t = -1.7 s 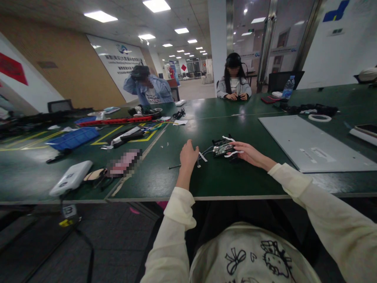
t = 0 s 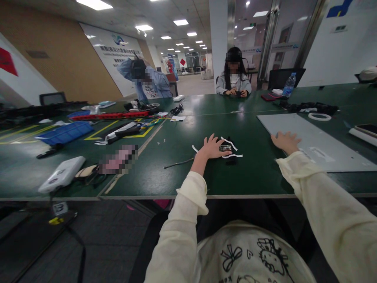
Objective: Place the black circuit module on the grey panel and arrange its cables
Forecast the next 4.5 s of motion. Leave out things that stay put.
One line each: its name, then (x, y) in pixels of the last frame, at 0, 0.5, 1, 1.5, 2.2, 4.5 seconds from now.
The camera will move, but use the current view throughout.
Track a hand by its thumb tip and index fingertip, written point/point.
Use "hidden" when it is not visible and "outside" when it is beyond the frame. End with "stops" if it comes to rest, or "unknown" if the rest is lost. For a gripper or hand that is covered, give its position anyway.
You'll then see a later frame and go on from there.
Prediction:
black circuit module with cables: (224, 148) (224, 148) (224, 147) (224, 147) (222, 134) (221, 149)
grey flat panel: (310, 141) (310, 141) (310, 141) (308, 140) (281, 141) (229, 150)
white tape strip: (195, 149) (195, 149) (195, 149) (195, 149) (191, 141) (189, 155)
left hand: (230, 154)/(226, 142) (231, 153)/(226, 141) (226, 155)/(224, 145) (226, 155)/(224, 144) (224, 141)/(221, 131) (225, 155)/(219, 146)
right hand: (271, 135)/(279, 135) (269, 136)/(275, 135) (269, 136)/(275, 135) (268, 137)/(273, 136) (247, 147)/(250, 140) (252, 144)/(248, 138)

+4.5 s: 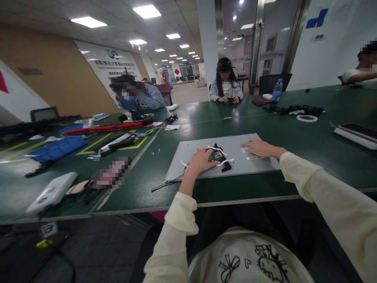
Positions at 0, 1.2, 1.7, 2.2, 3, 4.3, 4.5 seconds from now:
white tape strip: (184, 164) (190, 157) (191, 160) stops
left hand: (219, 162)/(213, 153) (222, 159)/(218, 149) (219, 146)/(221, 144) (214, 149)/(219, 143) (214, 149)/(219, 144) (213, 145)/(215, 144) (217, 146)/(218, 147)
right hand: (245, 149)/(242, 144) (243, 151)/(240, 144) (242, 152)/(240, 145) (241, 152)/(238, 144) (230, 159)/(226, 152) (232, 157)/(231, 158) (231, 157)/(232, 159)

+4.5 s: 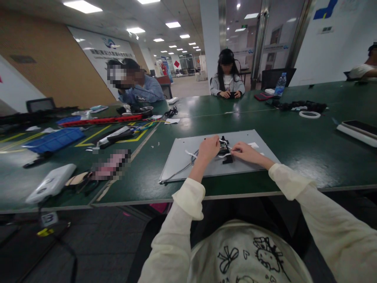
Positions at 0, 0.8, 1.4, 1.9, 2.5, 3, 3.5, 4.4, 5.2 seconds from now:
left hand: (217, 140)/(218, 141) (230, 145)/(230, 151) (225, 155)/(227, 153) (223, 157)/(224, 154) (188, 149)/(186, 146) (185, 152)/(187, 153) (185, 144)/(185, 145) (188, 152)/(190, 152) (190, 152)/(191, 146)
right hand: (232, 152)/(232, 153) (232, 146)/(233, 148) (235, 151)/(231, 148) (237, 153)/(234, 148) (236, 151)/(232, 147) (228, 148)/(223, 146) (209, 154)/(203, 152) (198, 176)/(194, 166) (199, 176)/(195, 169)

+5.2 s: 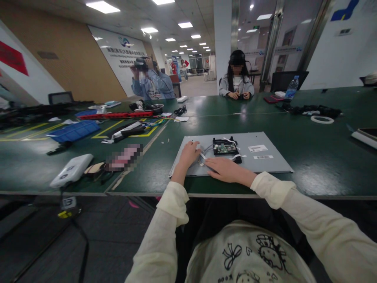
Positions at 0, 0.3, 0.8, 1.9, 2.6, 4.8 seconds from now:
black circuit module with cables: (224, 148) (224, 148) (224, 148) (270, 136) (293, 136) hidden
grey flat panel: (229, 155) (229, 155) (229, 155) (280, 146) (306, 144) (314, 144)
white tape strip: (203, 156) (204, 157) (201, 153) (248, 129) (275, 126) (283, 126)
left hand: (199, 149)/(200, 144) (196, 148)/(195, 141) (191, 142)/(192, 136) (199, 147)/(203, 146) (201, 149)/(205, 150) (202, 152)/(206, 153)
right hand: (208, 173)/(204, 166) (210, 173)/(209, 171) (210, 174)/(202, 162) (241, 137)/(243, 131) (262, 131)/(266, 128) unknown

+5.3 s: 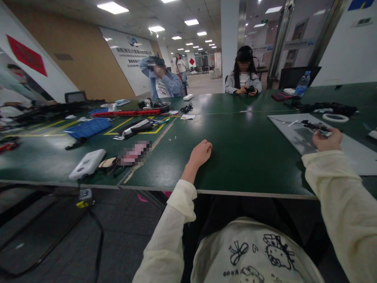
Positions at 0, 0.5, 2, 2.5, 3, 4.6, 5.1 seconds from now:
black circuit module with cables: (318, 129) (315, 130) (313, 125) (306, 113) (246, 135) (234, 143) (235, 145)
white tape strip: (293, 123) (293, 123) (293, 123) (293, 123) (293, 123) hidden (286, 108)
left hand: (209, 149)/(213, 150) (209, 149)/(213, 151) (209, 149)/(213, 151) (209, 149)/(213, 151) (208, 144)/(212, 144) (235, 136)/(236, 137) (234, 138)/(235, 139)
right hand: (328, 128)/(319, 125) (319, 127)/(317, 128) (314, 128)/(319, 126) (311, 119)/(311, 117) (253, 135)/(250, 134) unknown

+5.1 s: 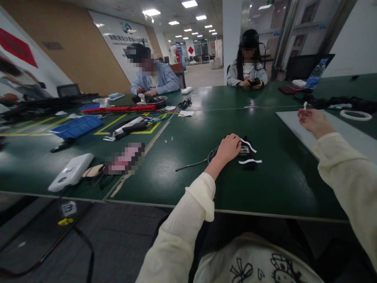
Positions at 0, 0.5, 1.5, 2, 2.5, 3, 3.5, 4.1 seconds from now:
black circuit module with cables: (240, 149) (235, 152) (239, 149) (240, 150) (237, 140) (236, 135) (237, 135) (251, 147)
grey flat panel: (336, 144) (336, 144) (338, 144) (338, 145) (315, 146) (296, 155) (282, 161) (251, 160)
white tape strip: (305, 106) (221, 148) (222, 149) (225, 149) (219, 144) (216, 141) (216, 141) (230, 148)
left hand: (240, 142)/(240, 142) (237, 146)/(240, 146) (241, 153)/(236, 147) (242, 158)/(235, 146) (239, 148)/(231, 138) (237, 142)/(229, 133) (239, 143)/(230, 134) (252, 157)/(243, 144)
right hand: (308, 112)/(302, 112) (224, 143)/(223, 139) (292, 132)/(300, 132) (290, 133)/(296, 132) (271, 142)/(275, 136) (247, 169)/(245, 154) (242, 199)/(234, 174) (248, 222)/(229, 202)

